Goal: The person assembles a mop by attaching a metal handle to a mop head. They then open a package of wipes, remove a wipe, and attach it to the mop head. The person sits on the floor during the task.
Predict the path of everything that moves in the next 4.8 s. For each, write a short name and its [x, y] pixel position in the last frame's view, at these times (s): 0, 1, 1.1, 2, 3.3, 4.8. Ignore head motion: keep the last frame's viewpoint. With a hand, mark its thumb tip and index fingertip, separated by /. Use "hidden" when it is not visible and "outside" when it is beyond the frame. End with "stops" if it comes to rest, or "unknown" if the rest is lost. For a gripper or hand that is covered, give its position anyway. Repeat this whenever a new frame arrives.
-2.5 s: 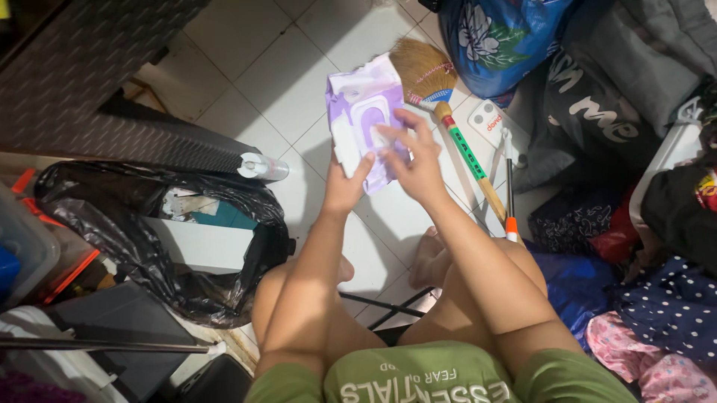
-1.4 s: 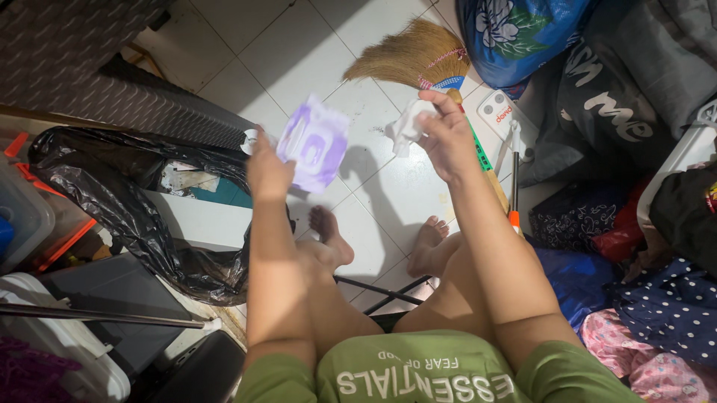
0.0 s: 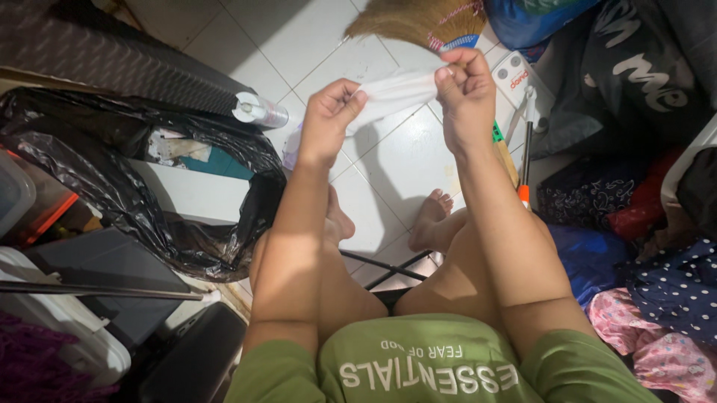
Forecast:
white wipe: [397, 94] [403, 83] [403, 86] [394, 95] [379, 93] [391, 83]
left hand: [366, 94]/[369, 100] [389, 91]/[379, 95] [386, 88]/[378, 94] [345, 76]/[355, 81] [315, 72]/[317, 76] [326, 91]/[332, 48]
right hand: [440, 68]/[447, 57] [421, 86]/[441, 55] [426, 81]/[444, 59] [440, 74]/[443, 66] [444, 82]/[448, 76] [441, 104]/[461, 41]

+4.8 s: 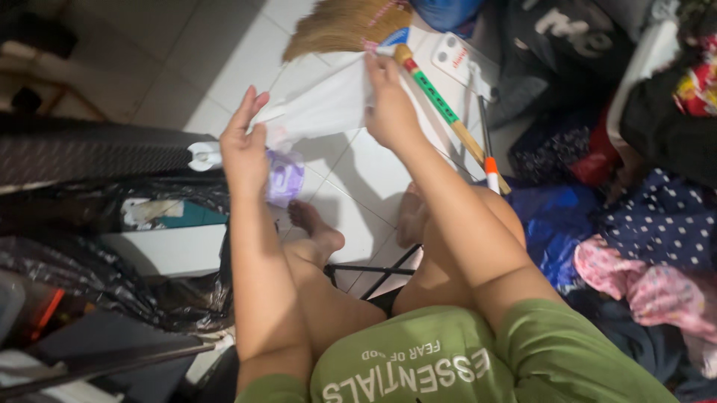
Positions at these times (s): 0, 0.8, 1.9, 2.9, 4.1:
white wipe: [319, 106] [292, 140] [295, 116] [294, 131] [324, 127]
white flat mop with metal handle: [490, 160] [490, 160] [497, 179] [481, 270] [474, 276]
left hand: [263, 131]/[254, 93] [270, 124]/[276, 117] [255, 107]/[257, 106] [276, 128]/[275, 119] [322, 147]/[310, 143]
right hand: [372, 110]/[369, 52] [413, 89]/[428, 53] [479, 154]/[481, 144] [478, 285]/[479, 264] [344, 125]/[345, 117]

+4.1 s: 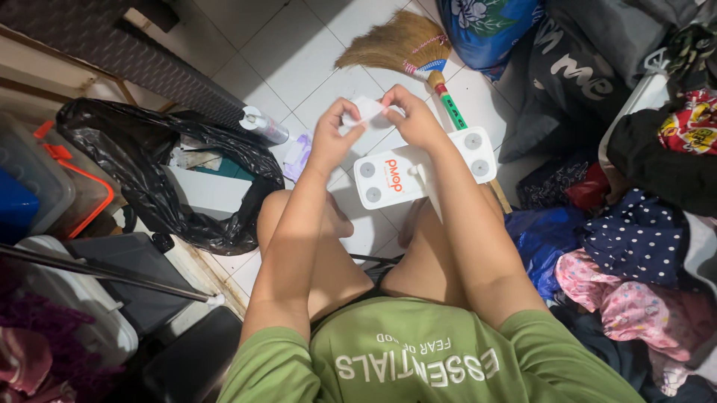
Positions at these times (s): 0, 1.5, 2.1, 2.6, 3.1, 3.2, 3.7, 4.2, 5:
white wipe: [369, 111] [410, 123] [415, 130] [426, 139] [421, 146] [421, 147] [418, 152] [418, 154] [421, 148]
white flat mop with metal handle: [426, 170] [426, 170] [426, 170] [469, 264] stops
left hand: [363, 127]/[354, 120] [364, 130]/[362, 123] [362, 147]/[365, 139] [364, 165]/[367, 160] [360, 175]/[364, 169] [361, 175]/[364, 169] [358, 166]/[362, 170] [365, 170]/[356, 172] [356, 169]/[357, 155]
right hand: [385, 114]/[387, 108] [452, 116]/[457, 105] [467, 113]/[465, 112] [484, 135]/[481, 127] [483, 138]/[479, 133] [481, 141]/[477, 134] [480, 147]/[477, 138] [472, 151]/[471, 124] [476, 140]/[477, 122]

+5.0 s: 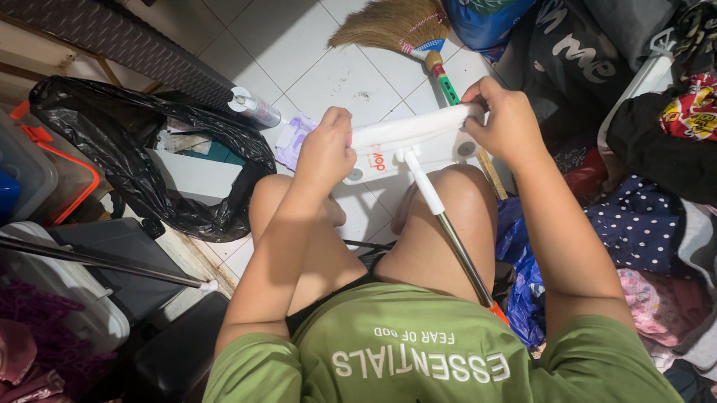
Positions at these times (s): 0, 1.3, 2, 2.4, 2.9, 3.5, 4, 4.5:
white wipe: [412, 128] [412, 128] [409, 124] [398, 123] [376, 111] outside outside [287, 10]
white flat mop with metal handle: [458, 249] [462, 248] [465, 252] [480, 269] [494, 260] [438, 122] [382, 100] [400, 111]
left hand: [346, 150]/[347, 135] [353, 152]/[350, 130] [345, 140]/[348, 120] [346, 138]/[347, 118] [346, 119]/[336, 100] [350, 106]/[339, 89] [374, 94]/[367, 79] [391, 106]/[380, 98]
right hand: [469, 119]/[470, 100] [476, 128]/[479, 109] [492, 144]/[510, 92] [514, 330]/[517, 303] [532, 329]/[530, 320] [464, 185]/[461, 181] [403, 154]/[405, 126] [485, 232]/[487, 197]

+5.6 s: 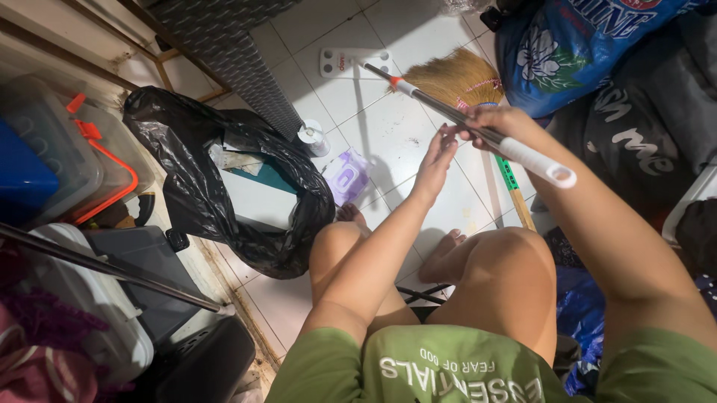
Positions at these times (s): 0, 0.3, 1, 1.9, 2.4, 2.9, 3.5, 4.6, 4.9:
white flat mop with metal handle: [401, 85] [401, 98] [392, 59] [415, 45] [458, 62] [424, 61] [407, 73] [362, 96] [384, 72]
left hand: [454, 144]/[444, 126] [456, 144]/[445, 121] [458, 150]/[455, 140] [459, 151]/[452, 138] [463, 151]/[457, 138] [462, 151]/[455, 139] [441, 168]/[426, 147] [360, 164]/[357, 165] [376, 147]/[375, 151]
right hand: [470, 124]/[460, 121] [493, 192]/[482, 166] [463, 150]/[459, 134] [475, 140]/[474, 111] [544, 184]/[547, 156] [481, 157]/[479, 127] [429, 186]/[426, 176] [381, 207]/[396, 168] [395, 193]/[416, 163]

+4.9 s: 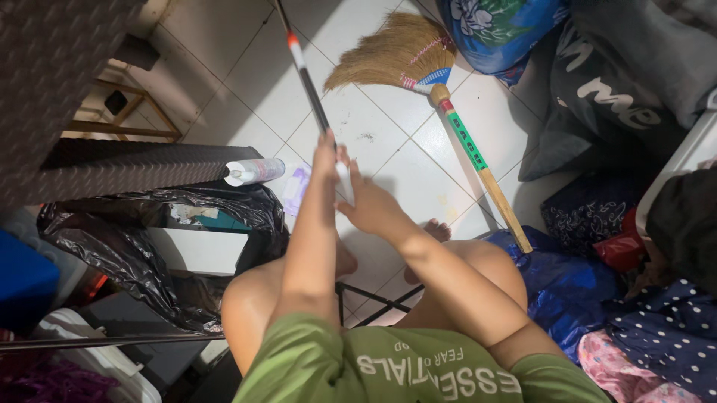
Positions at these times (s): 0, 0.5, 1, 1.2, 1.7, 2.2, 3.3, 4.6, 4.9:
white flat mop with metal handle: [296, 49] [300, 66] [240, 72] [232, 70] [246, 73] [253, 64] [236, 78] [236, 43] [229, 59]
left hand: [329, 130]/[331, 133] [345, 143]/[341, 132] [302, 153]/[299, 135] [298, 134]/[292, 119] [283, 121]/[282, 107] [295, 125]/[293, 111] [343, 152]/[315, 108] [333, 154]/[307, 120] [294, 119]/[284, 112]
right hand: [335, 205]/[356, 158] [353, 185]/[367, 151] [334, 149]/[331, 123] [337, 141]/[332, 115] [365, 146]/[355, 120] [376, 141]/[362, 112] [440, 182]/[416, 147] [325, 81]/[303, 57] [309, 117]/[303, 95]

